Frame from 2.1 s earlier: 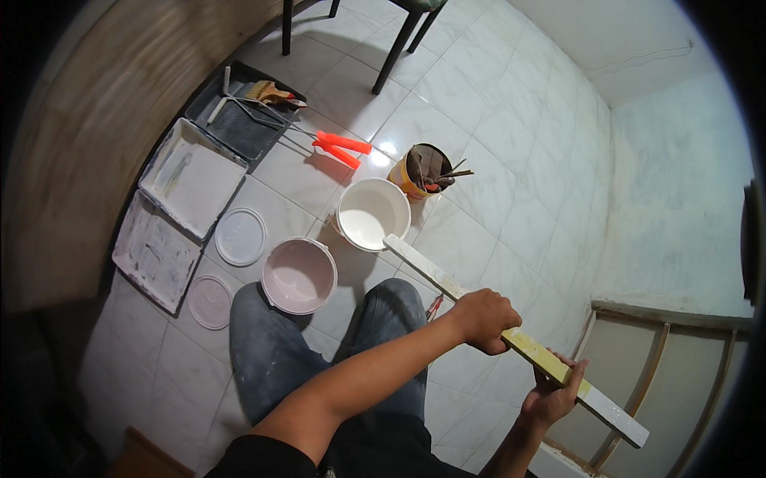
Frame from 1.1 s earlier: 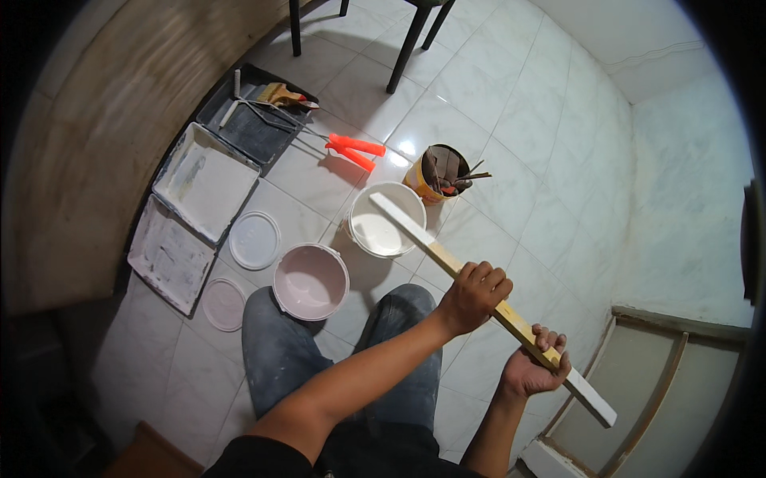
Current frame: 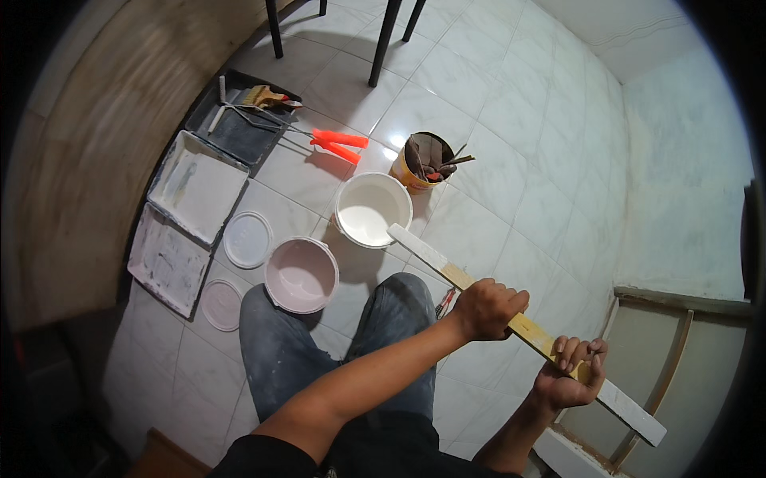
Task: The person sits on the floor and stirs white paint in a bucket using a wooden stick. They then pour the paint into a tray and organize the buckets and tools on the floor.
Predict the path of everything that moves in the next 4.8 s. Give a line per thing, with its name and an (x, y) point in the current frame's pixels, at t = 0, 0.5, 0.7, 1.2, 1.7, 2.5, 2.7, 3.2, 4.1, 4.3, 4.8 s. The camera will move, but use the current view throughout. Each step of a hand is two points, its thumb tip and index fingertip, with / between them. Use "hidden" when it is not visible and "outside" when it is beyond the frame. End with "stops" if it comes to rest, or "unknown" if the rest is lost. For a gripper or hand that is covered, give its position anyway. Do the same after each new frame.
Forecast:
long wooden stirring stick: (524, 329) (531, 328) (532, 329) (516, 297) (494, 307) (540, 355) (544, 352) (528, 315) (567, 304) (560, 303) (557, 271)
left hand: (517, 310)/(512, 307) (524, 313)/(520, 309) (530, 319)/(525, 313) (506, 289)/(502, 278) (482, 294)/(472, 283) (530, 343)/(526, 330) (544, 348)/(539, 333) (526, 338)/(536, 307) (239, 340)/(222, 325) (219, 353)/(207, 353) unknown
right hand: (599, 358)/(595, 346) (618, 356)/(610, 344) (625, 359)/(617, 344) (599, 336)/(599, 317) (550, 342)/(557, 309) (607, 410)/(626, 371) (625, 416)/(639, 382) (650, 310)/(639, 297) (680, 329)/(679, 305) (700, 323)/(698, 301) unknown

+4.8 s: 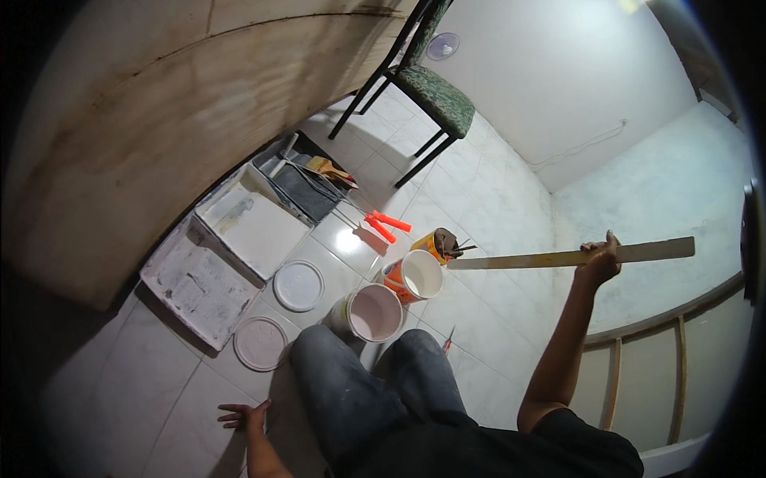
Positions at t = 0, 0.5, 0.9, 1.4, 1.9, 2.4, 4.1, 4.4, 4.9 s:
long wooden stirring stick: (560, 259) (556, 233) (439, 101) (342, 99) (335, 102) (335, 113) (337, 119) (337, 116) (389, 117)
right hand: (612, 232)/(609, 237) (627, 186)/(621, 198) (489, 38)/(486, 48) (348, 51)/(359, 57) (342, 53)/(354, 59) (349, 66)/(357, 71) (351, 70)/(365, 74) (345, 76)/(356, 76) (428, 73)/(437, 70)

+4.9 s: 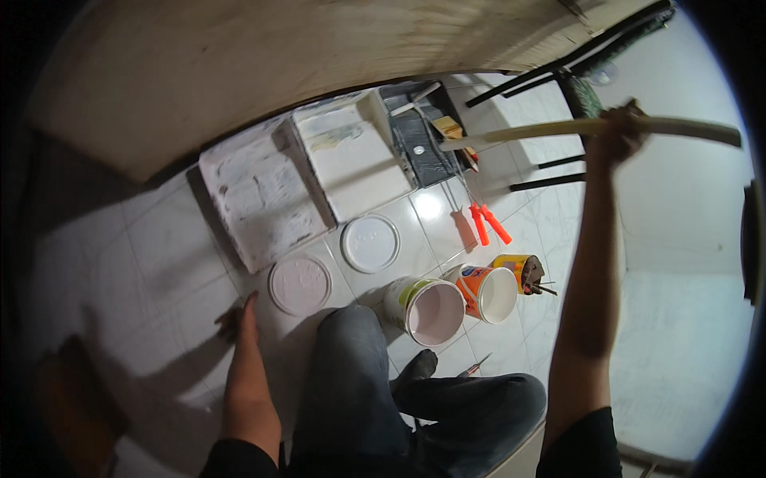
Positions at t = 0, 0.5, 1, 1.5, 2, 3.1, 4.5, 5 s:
long wooden stirring stick: (563, 128) (565, 175) (528, 170) (399, 216) (271, 313) (274, 299) (282, 295) (282, 297)
pink round bucket lid: (300, 284) (300, 284) (300, 284) (304, 283) (255, 325) (204, 353) stops
left hand: (256, 291)/(219, 323) (253, 302)/(219, 303) (273, 317)/(262, 321) (276, 286)/(270, 288) (226, 331)/(226, 331) (184, 363)/(181, 362) (188, 365)/(184, 357) (150, 333)/(141, 326)
right hand: (626, 109)/(632, 111) (691, 165)/(682, 151) (665, 174)/(644, 136) (292, 256)/(330, 205) (221, 363)/(215, 337) (236, 343)/(228, 323) (248, 336)/(236, 320) (338, 279)/(334, 239)

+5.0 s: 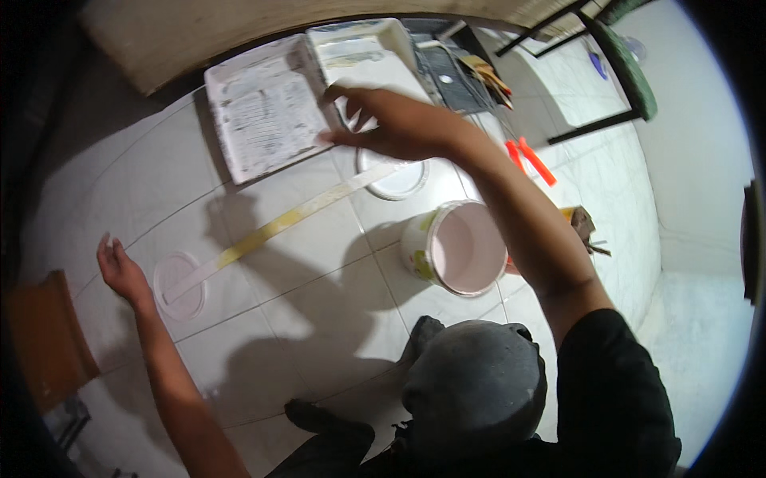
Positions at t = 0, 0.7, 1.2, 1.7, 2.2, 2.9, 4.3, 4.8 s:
green-labelled bucket of pink paint: (458, 246) (461, 255) (418, 279) (415, 275) (396, 228) (238, 30) (271, 69) (268, 75)
left hand: (115, 243)/(108, 235) (430, 289)/(401, 215) (361, 259)/(366, 250) (365, 269)/(372, 249) (341, 221)/(353, 200) (166, 99)/(228, 77) (248, 112)/(269, 113) (251, 124)/(274, 119)
right hand: (329, 143)/(332, 105) (491, 203)/(484, 219) (474, 292)/(473, 266) (424, 310)/(424, 263) (420, 286)/(469, 220) (349, 191)/(412, 43) (264, 97)/(313, 38) (261, 99)/(299, 37)

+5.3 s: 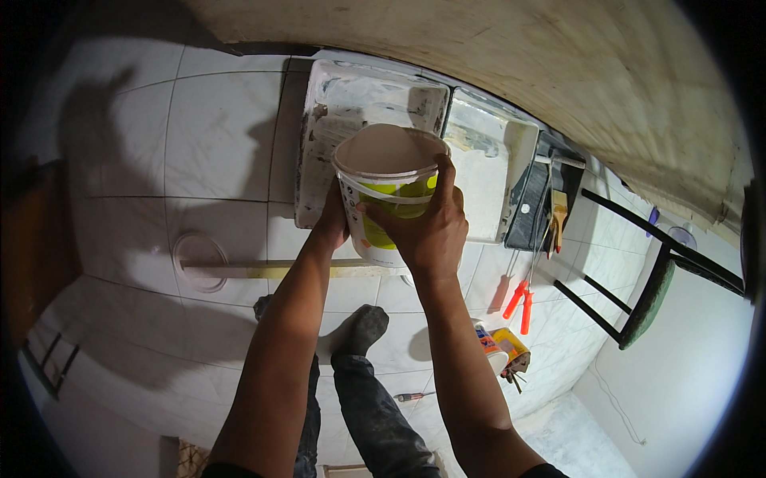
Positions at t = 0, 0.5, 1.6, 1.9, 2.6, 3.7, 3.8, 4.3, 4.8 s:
green-labelled bucket of pink paint: (390, 194) (391, 193) (395, 185) (373, 182) (408, 190) (441, 189) (433, 195) (419, 212) (420, 361)
left hand: (341, 171)/(366, 168) (345, 171)/(370, 168) (348, 165)/(376, 162) (329, 163)/(360, 159) (363, 164)/(395, 163) (412, 225)/(362, 172) (416, 240)/(355, 175) (393, 283)/(342, 171) (346, 319)/(346, 309)
right hand: (372, 209)/(446, 153) (372, 205)/(441, 155) (378, 189)/(444, 133) (359, 185)/(423, 130) (395, 188)/(455, 139) (558, 197)/(499, 177) (554, 190)/(492, 176) (533, 215)/(477, 193) (486, 358)/(446, 337)

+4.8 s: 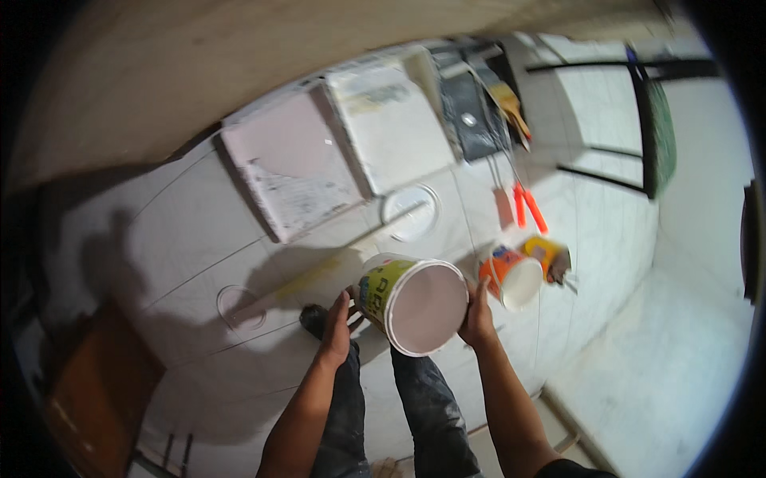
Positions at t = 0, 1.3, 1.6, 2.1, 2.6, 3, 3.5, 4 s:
green-labelled bucket of pink paint: (413, 302) (385, 308) stops
orange-labelled bucket of white paint: (511, 276) (511, 276) (511, 276) (507, 279) (479, 268) (467, 258) (466, 259) (490, 258)
left hand: (341, 293)/(351, 287) (299, 294)/(316, 300) (318, 325)/(320, 345) (534, 256)/(524, 251) (474, 272)/(457, 275) (468, 295)/(456, 291) (451, 264)/(443, 260) (459, 270)/(456, 278)
right hand: (488, 275)/(445, 272) (433, 298)/(414, 295) (493, 340)/(477, 341) (530, 305)/(506, 302) (524, 247)/(507, 253) (499, 206)/(484, 210) (504, 258)/(494, 260) (520, 232)/(521, 237)

